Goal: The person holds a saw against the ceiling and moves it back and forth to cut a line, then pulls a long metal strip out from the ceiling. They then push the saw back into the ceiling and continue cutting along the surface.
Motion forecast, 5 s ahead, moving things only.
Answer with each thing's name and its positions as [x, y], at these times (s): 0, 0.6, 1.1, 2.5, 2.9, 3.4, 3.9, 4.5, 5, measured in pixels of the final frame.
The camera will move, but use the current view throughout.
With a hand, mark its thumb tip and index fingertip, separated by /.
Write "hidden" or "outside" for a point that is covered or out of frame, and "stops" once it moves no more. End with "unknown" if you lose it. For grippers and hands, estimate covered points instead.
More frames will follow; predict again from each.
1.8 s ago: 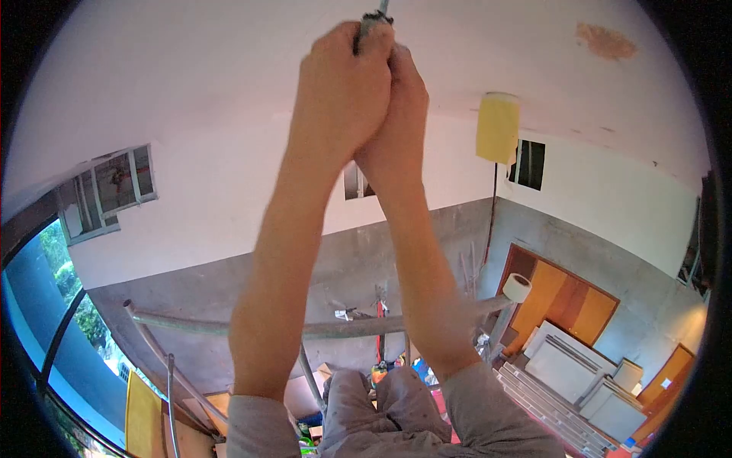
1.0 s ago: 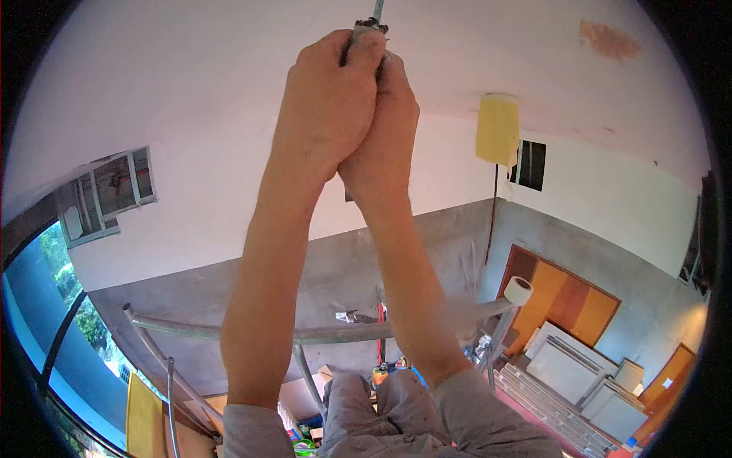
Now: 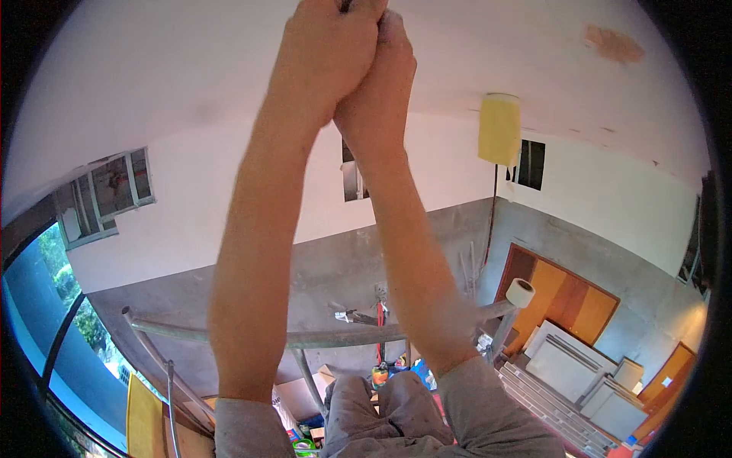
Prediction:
hand saw with thin blade and wrapped handle: [347, 5] [359, 31] [353, 42] [366, 304] [344, 314] [333, 312] [389, 182] [392, 171] [390, 171]
left hand: [382, 1]/[370, 24] [351, 40]/[345, 60] [348, 54]/[342, 65] [332, 242]/[333, 231] [316, 257]/[310, 248] [301, 256]/[305, 246] [317, 323]/[308, 331] stops
right hand: [327, 42]/[356, 32] [301, 82]/[330, 70] [299, 89]/[332, 76] [369, 324]/[370, 310] [346, 333]/[348, 313] [338, 332]/[339, 312] [381, 222]/[405, 171] [384, 210]/[409, 159] [383, 210]/[407, 159]

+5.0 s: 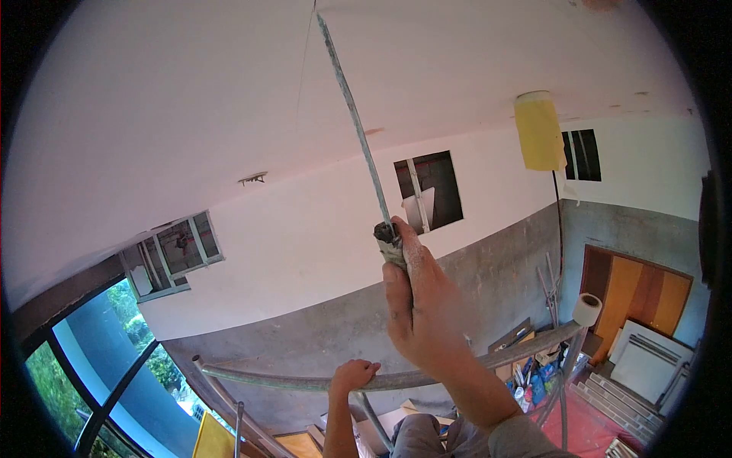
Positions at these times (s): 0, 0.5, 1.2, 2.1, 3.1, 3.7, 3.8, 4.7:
hand saw with thin blade and wrapped handle: [387, 232] [387, 232] [388, 231] [338, 152] [408, 158] [424, 120] [423, 141] [440, 174]
right hand: [386, 272]/[401, 216] [387, 271]/[402, 215] [387, 270]/[398, 219] [331, 178]/[345, 152] [343, 40]/[357, 41] [359, 32]/[372, 26] [344, 35]/[359, 32] [329, 35]/[346, 53]

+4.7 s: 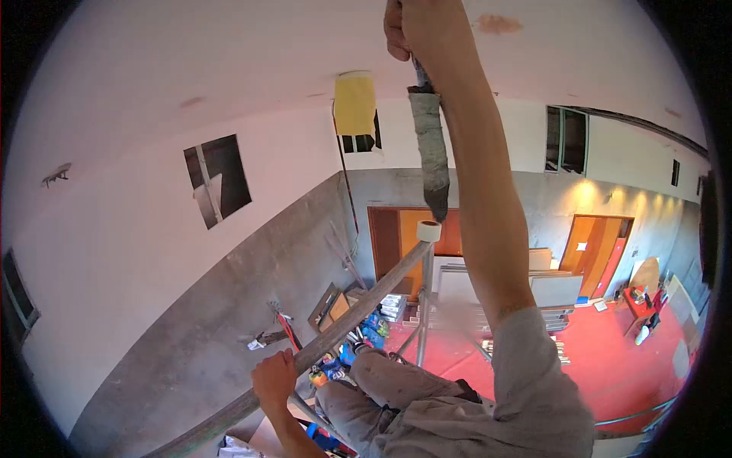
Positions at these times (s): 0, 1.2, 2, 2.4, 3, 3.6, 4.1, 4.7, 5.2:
hand saw with thin blade and wrapped handle: [423, 96] [415, 91] [378, 81] [382, 94] [370, 88] [356, 80] [355, 81] [360, 55] outside
left hand: [288, 351]/[282, 364] [287, 352]/[282, 364] [286, 353]/[282, 366] [287, 352]/[283, 366] [286, 354]/[283, 367] [286, 355]/[282, 366] [369, 184]/[338, 149] [378, 78]/[351, 83] [362, 9]/[329, 34]
right hand: outside outside outside outside outside outside outside [384, 106]/[349, 102] [354, 38]/[323, 42]

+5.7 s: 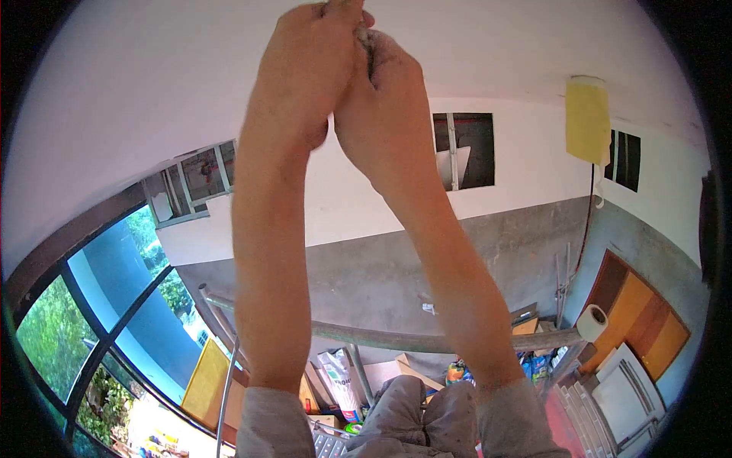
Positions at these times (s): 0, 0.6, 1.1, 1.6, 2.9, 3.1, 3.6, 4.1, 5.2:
hand saw with thin blade and wrapped handle: [365, 37] [363, 11] [329, 49] [370, 29] [364, 26] [352, 16] [346, 1] outside [330, 4]
left hand: outside/[369, 26] outside/[365, 7] outside outside/[370, 23] outside/[368, 35] outside/[362, 28] outside/[359, 15] outside/[362, 28] [338, 7]/[355, 37]
right hand: [341, 42]/[342, 58] [338, 8]/[339, 50] outside/[338, 44] [343, 21]/[348, 66] [344, 39]/[351, 70] [334, 28]/[341, 58] [330, 19]/[340, 48] [337, 38]/[346, 67] [335, 37]/[338, 70]

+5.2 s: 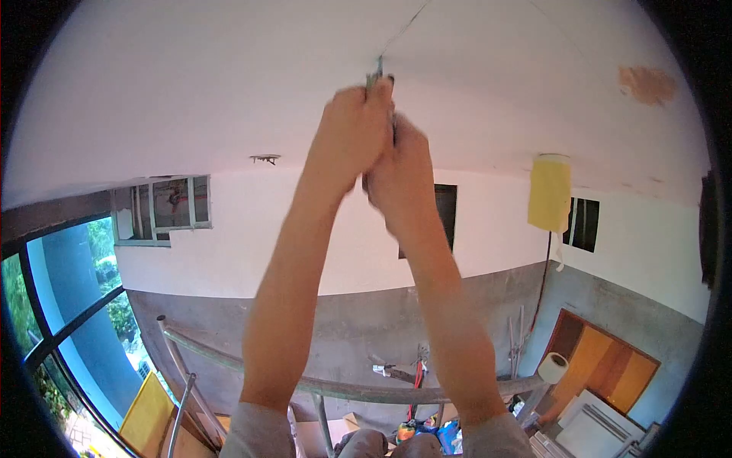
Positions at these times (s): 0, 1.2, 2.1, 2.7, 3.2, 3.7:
hand saw with thin blade and wrapped handle: [377, 80] [383, 114] [383, 132] [374, 98] [369, 75] [384, 111]
left hand: [384, 86]/[386, 114] [392, 114]/[397, 146] [392, 126]/[397, 155] [382, 100]/[389, 132] [377, 85]/[383, 113] [375, 82]/[377, 102]
right hand: [378, 113]/[366, 141] [384, 150]/[375, 175] [388, 160]/[382, 186] [375, 129]/[370, 155] [371, 108]/[365, 142] [367, 112]/[354, 139]

